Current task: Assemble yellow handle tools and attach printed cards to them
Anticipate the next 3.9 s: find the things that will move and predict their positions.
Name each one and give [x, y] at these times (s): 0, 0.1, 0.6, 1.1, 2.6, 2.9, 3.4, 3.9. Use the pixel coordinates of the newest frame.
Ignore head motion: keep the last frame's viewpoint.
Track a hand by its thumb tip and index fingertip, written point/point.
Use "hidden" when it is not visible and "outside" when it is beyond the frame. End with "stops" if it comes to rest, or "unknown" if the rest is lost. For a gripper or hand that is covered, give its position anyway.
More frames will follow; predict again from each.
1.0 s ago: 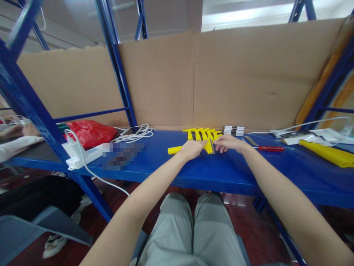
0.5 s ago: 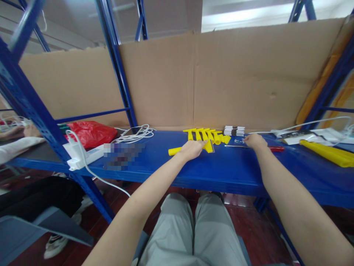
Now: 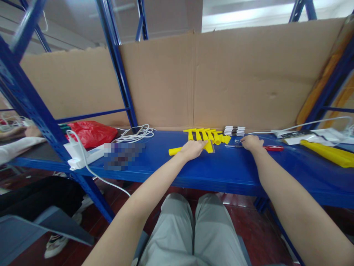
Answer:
yellow handle scraper tool: [192, 148] [192, 148] [193, 148] [193, 148] [198, 153] stops
left hand: [201, 147]/[207, 141] [201, 147]/[207, 141] [202, 147]/[207, 141] [201, 147]/[208, 141] [209, 142]/[212, 140] stops
right hand: [242, 141]/[239, 141] [242, 142]/[239, 141] [242, 142]/[241, 143] [241, 141]/[240, 142] [215, 134]/[216, 135] [211, 138]/[213, 139] stops

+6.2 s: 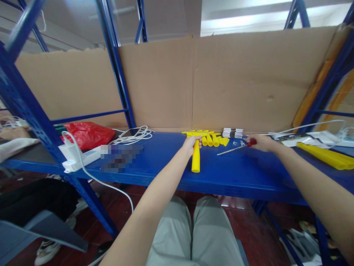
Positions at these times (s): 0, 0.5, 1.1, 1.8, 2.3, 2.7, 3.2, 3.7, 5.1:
yellow handle scraper tool: [196, 154] [195, 155] [195, 157] [195, 158] [195, 158] [195, 158] [195, 159] [192, 159] [187, 156]
red-handled screwdriver: [242, 146] [240, 138] [236, 141] [236, 142] [236, 142] [235, 144] [234, 145] [230, 144] [223, 146]
left hand: [201, 137]/[201, 136] [203, 141]/[203, 139] [206, 147]/[207, 145] [207, 147]/[207, 146] [207, 147]/[208, 145] [207, 147]/[208, 146] [207, 148]/[209, 146] [202, 148]/[203, 147] [194, 147]/[194, 146]
right hand: [251, 146]/[249, 145] [246, 139]/[246, 137] [244, 141]/[243, 138] [244, 142]/[243, 139] [244, 143]/[243, 140] [244, 143]/[244, 141] [242, 145]/[243, 144] [240, 143]/[237, 143] [230, 147]/[232, 146]

